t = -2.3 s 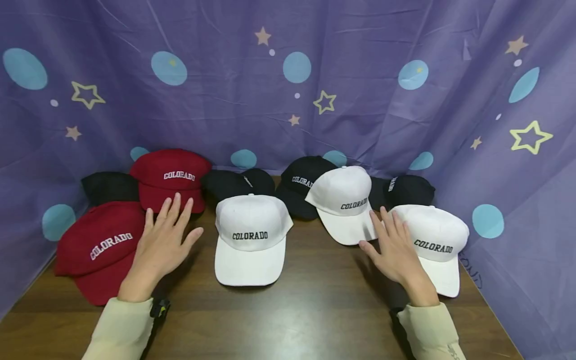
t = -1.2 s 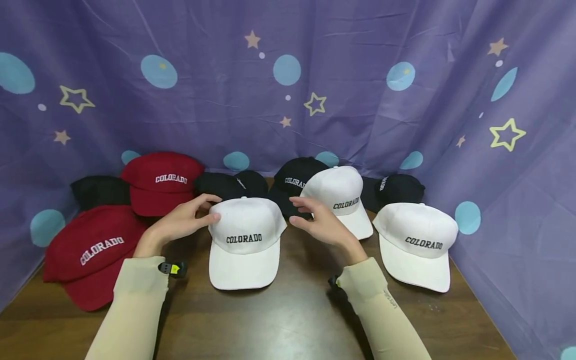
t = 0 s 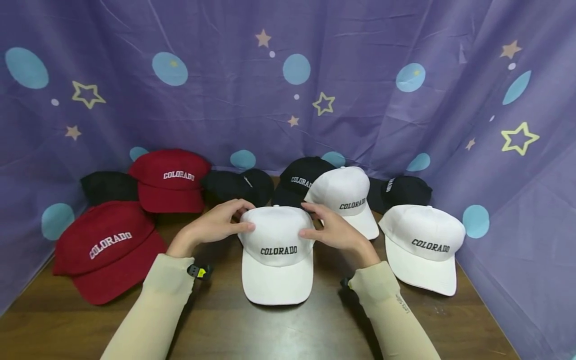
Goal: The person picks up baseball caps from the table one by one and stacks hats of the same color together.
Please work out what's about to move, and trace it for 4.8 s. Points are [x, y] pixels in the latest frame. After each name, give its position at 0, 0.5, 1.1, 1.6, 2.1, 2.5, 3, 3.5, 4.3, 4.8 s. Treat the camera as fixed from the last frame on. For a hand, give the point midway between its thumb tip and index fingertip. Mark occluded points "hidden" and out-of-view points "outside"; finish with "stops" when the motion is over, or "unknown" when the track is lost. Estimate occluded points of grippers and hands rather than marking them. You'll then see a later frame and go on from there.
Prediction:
white Colorado baseball cap: [344, 199] [344, 199] [344, 199] [344, 199] [344, 199] [344, 199] [344, 199] [343, 204] [347, 204] [355, 191]
left hand: [248, 219] [253, 221] [252, 226] [253, 225] [252, 220] [254, 210] [264, 210] [269, 213] [268, 212] [260, 197]
right hand: [295, 219] [297, 223] [297, 229] [297, 230] [299, 224] [320, 202] [349, 164] [353, 167] [359, 166] [373, 155]

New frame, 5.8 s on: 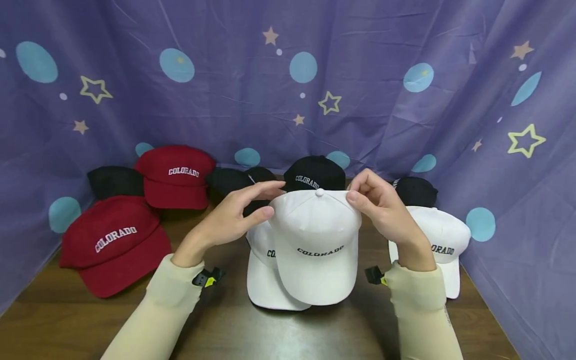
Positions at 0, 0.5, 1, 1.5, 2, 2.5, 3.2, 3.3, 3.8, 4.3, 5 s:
white Colorado baseball cap: [317, 245] [308, 251] [296, 247] [290, 249] [287, 249] [287, 251] stops
left hand: [272, 199] [276, 214] [267, 210] [261, 204] [260, 206] [261, 211] [260, 214] stops
right hand: [343, 197] [332, 197] [323, 208] [312, 211] [307, 213] [305, 216] [303, 221] stops

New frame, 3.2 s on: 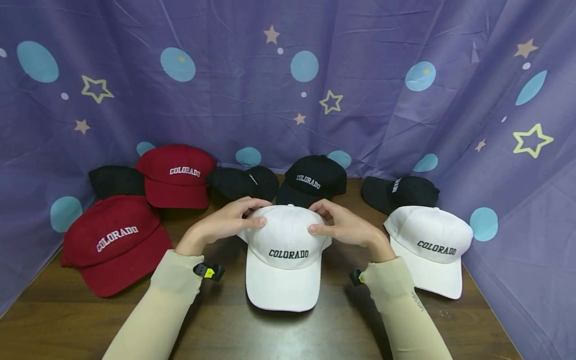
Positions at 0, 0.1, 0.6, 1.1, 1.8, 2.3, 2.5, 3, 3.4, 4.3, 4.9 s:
white Colorado baseball cap: [430, 249] [430, 249] [430, 249] [430, 249] [430, 249] [430, 249] [430, 249] [430, 249] [430, 249] [416, 259] hidden
left hand: [260, 214] [260, 214] [260, 217] [260, 218] [258, 217] [258, 212] [259, 208] [270, 207] [286, 219] [286, 220] [282, 209]
right hand: [303, 221] [303, 221] [303, 221] [302, 221] [301, 220] [303, 216] [314, 207] [395, 193] [444, 203] [438, 221] [419, 200]

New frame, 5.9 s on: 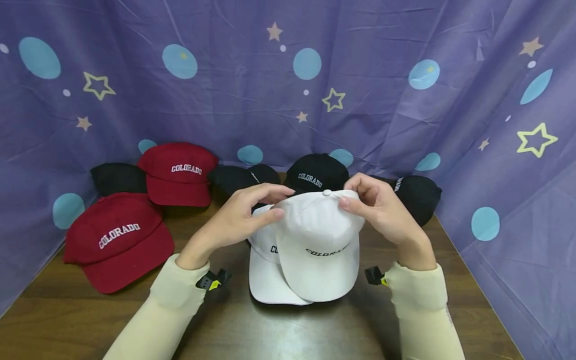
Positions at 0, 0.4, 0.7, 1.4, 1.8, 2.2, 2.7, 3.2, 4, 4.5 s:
white Colorado baseball cap: [319, 245] [312, 248] [305, 250] [291, 248] [289, 247] [287, 255] [286, 253] [285, 251] [282, 250] [279, 249]
left hand: [281, 204] [287, 213] [284, 216] [265, 199] [266, 203] [267, 211] [262, 210] [263, 213] [259, 216] [254, 217]
right hand: [337, 202] [330, 202] [326, 205] [315, 210] [312, 211] [310, 213] [307, 220] [305, 219] [299, 217] [295, 216]

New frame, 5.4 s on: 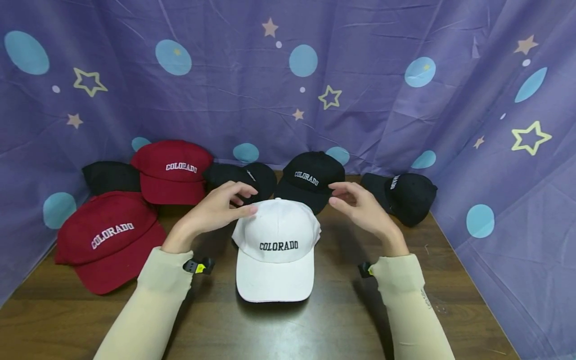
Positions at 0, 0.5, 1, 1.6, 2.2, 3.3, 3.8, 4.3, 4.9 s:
black Colorado baseball cap: [404, 196] [404, 196] [404, 196] [402, 197] [403, 198] [396, 191] [370, 221] [352, 266] [342, 268]
left hand: [249, 202] [267, 200] [284, 209] [299, 222] [301, 223] [288, 207] [289, 203] [299, 213] [299, 237]
right hand: [323, 195] [373, 181] [414, 183] [422, 198] [419, 196] [414, 173] [396, 187] [372, 218] [369, 217]

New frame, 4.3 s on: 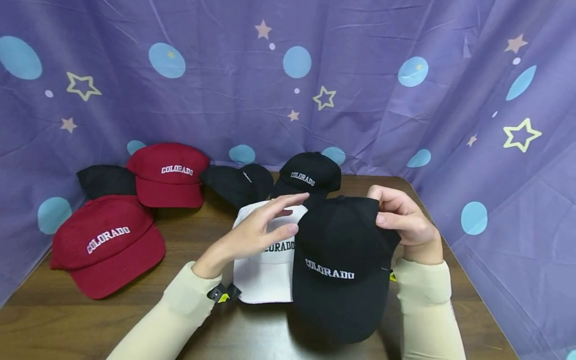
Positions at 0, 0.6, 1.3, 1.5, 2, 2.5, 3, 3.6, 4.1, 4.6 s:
black Colorado baseball cap: [342, 265] [334, 267] [352, 251] [363, 244] [377, 237] [373, 240] [372, 238] [371, 237] [365, 237] [365, 237]
left hand: [294, 213] [294, 237] [322, 222] [338, 210] [353, 204] [345, 207] [346, 206] [341, 200] [320, 177] [279, 168]
right hand: [366, 218] [363, 216] [382, 204] [389, 195] [396, 199] [383, 203] [384, 202] [385, 194] [369, 170] [344, 157]

